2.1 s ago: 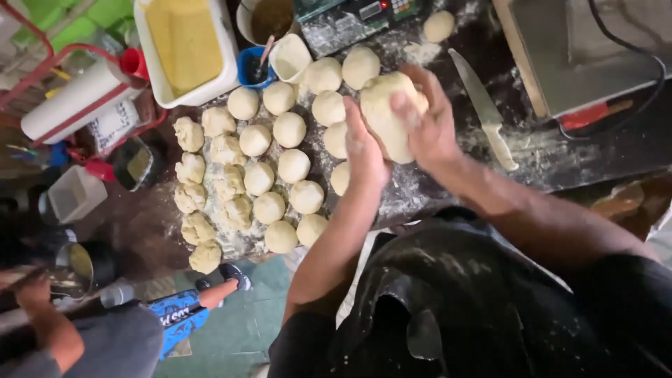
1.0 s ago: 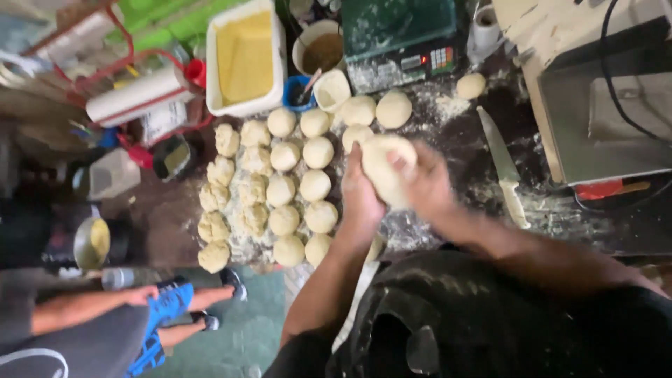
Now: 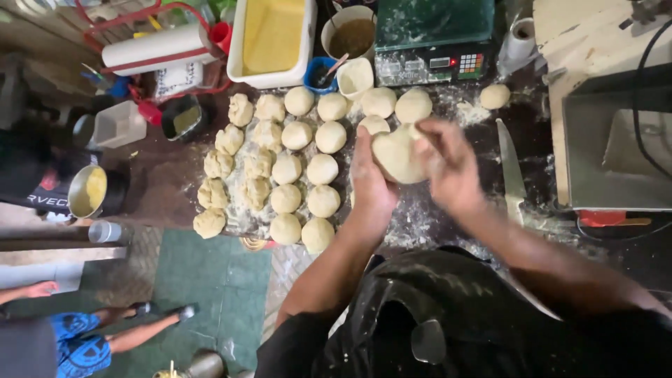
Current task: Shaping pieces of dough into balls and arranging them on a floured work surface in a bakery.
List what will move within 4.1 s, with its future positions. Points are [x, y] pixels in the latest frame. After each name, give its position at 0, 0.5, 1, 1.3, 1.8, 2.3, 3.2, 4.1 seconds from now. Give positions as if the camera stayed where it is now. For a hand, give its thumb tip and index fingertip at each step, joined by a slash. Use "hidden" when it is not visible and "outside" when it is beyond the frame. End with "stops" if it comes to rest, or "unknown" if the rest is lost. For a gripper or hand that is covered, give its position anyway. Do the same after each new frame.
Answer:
dough piece: [400, 154] [425, 197] [424, 159] [426, 170] [412, 179] [410, 172] [266, 227] [245, 225]
left hand: [372, 133]/[394, 136] [423, 166]/[427, 171] [448, 171]/[424, 151] [426, 153]/[403, 117] [409, 155]/[410, 142] [409, 160]/[412, 139] [247, 221]/[260, 218] [264, 194]/[250, 183]
right hand: [419, 144]/[420, 132] [456, 170]/[428, 129] [463, 136]/[432, 130] [466, 132]/[430, 117] [439, 176]/[410, 130] [416, 180]/[416, 160] [302, 186]/[303, 183] [307, 183]/[319, 180]

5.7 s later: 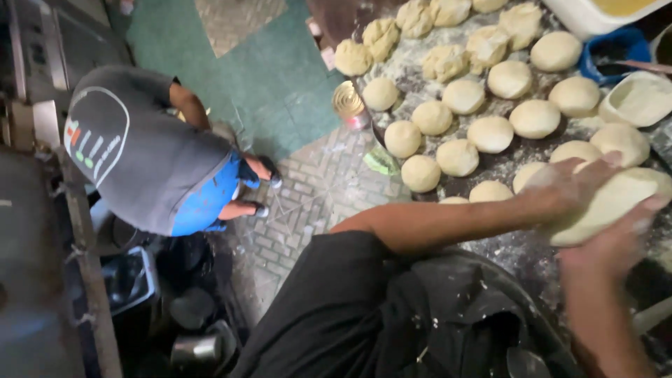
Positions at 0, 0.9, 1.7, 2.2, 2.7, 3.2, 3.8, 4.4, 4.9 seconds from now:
dough piece: [609, 206] [587, 223] [587, 198] [610, 264] [664, 215] [625, 221] [565, 157] [425, 83] [418, 78]
left hand: [613, 150]/[581, 165] [610, 162]/[610, 174] [607, 138]/[599, 166] [641, 220]/[641, 233] outside [628, 193]/[658, 182] [581, 133]/[570, 114] [415, 56]/[422, 63] [431, 62]/[419, 55]
right hand: [659, 199]/[622, 190] [670, 206]/[624, 179] [622, 213]/[647, 187] outside/[650, 284] [627, 217]/outside [671, 229]/outside [598, 144]/[589, 138] [497, 93]/[506, 94] [506, 151]/[518, 142]

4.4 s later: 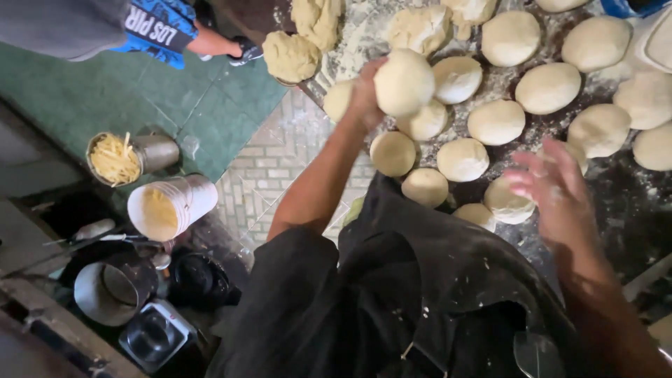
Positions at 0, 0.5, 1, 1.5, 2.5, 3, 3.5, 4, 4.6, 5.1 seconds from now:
dough piece: [403, 82] [390, 73] [375, 67] stops
dough piece: [420, 29] [420, 29] [431, 24] [573, 199] outside outside outside outside outside outside
left hand: [385, 63]/[394, 60] [409, 64]/[385, 44] [419, 22]/[422, 3] [594, 177]/[618, 168] outside outside outside outside outside outside
right hand: [538, 166]/[541, 145] [544, 205]/[552, 180] [533, 209]/[533, 198] [634, 203]/[624, 184] outside outside outside outside outside outside

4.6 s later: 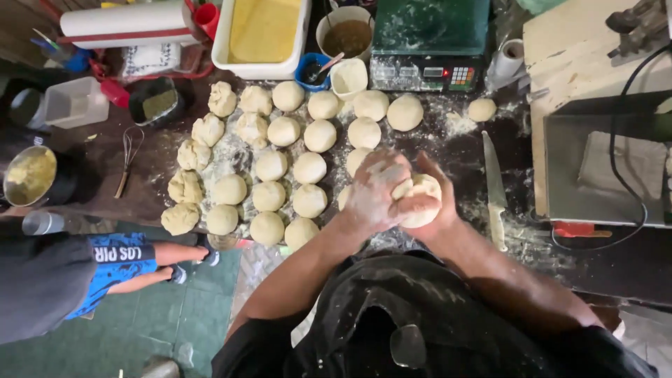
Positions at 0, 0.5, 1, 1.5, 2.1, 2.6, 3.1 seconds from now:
dough piece: [418, 200] [391, 164] [325, 171] [266, 142] [219, 159] [236, 154] [235, 156]
left hand: [432, 198]/[410, 187] [404, 182]/[371, 122] [347, 153]/[350, 126] [275, 131]/[287, 117] [213, 157]/[231, 153] [251, 146]/[242, 144] [253, 124]/[254, 120]
right hand: [430, 149]/[401, 160] [461, 144]/[414, 119] [372, 170]/[354, 128] [306, 152]/[316, 126] [220, 165]/[221, 146] [321, 162]/[324, 163] [326, 180]/[328, 177]

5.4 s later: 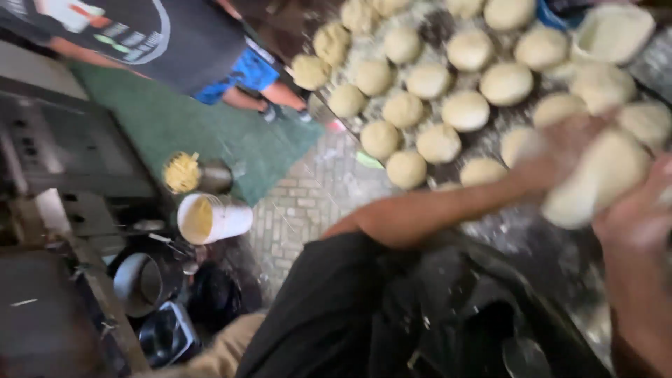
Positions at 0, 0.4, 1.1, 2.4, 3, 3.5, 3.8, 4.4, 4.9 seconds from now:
dough piece: [596, 178] [628, 165] [602, 204] outside [629, 205] [564, 122] [519, 65] [453, 17] [441, 5]
dough piece: [465, 5] [465, 5] [465, 5] [465, 5] [465, 5] [465, 5] [465, 5] [465, 5] outside
left hand: [619, 144]/[610, 126] [606, 152]/[600, 118] [616, 197]/[664, 157] [657, 181]/outside [651, 186]/[667, 145] [570, 66]/[591, 48] [519, 43]/[538, 45] outside outside
right hand: [624, 150]/[632, 136] [635, 161]/[659, 160] [626, 214]/[619, 178] outside outside [572, 113]/[619, 100] [502, 47]/[534, 24] [500, 127]/[500, 124] [498, 187]/[506, 184]

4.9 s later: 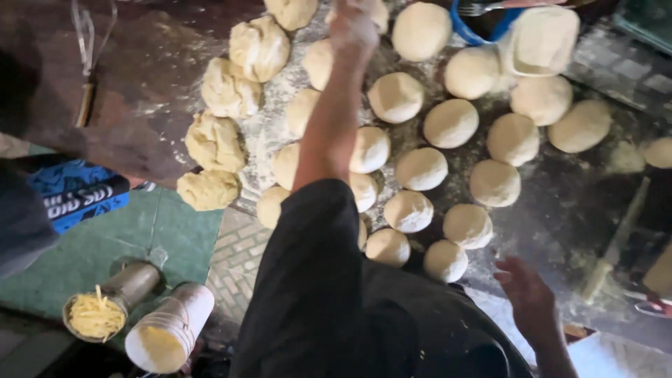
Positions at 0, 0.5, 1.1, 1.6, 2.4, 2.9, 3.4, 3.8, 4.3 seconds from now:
dough piece: [359, 16] [535, 236] outside outside [651, 332] outside [572, 256] outside outside
left hand: [364, 21]/outside [497, 209]/[509, 177] outside/[663, 276] outside/[661, 291] outside/[668, 286] outside [554, 280]/[529, 267] outside/[670, 253] outside
right hand: [505, 278]/[505, 262] [591, 244]/[542, 213] outside outside [659, 286]/[638, 275] outside [562, 250]/[563, 232] [666, 307]/outside outside

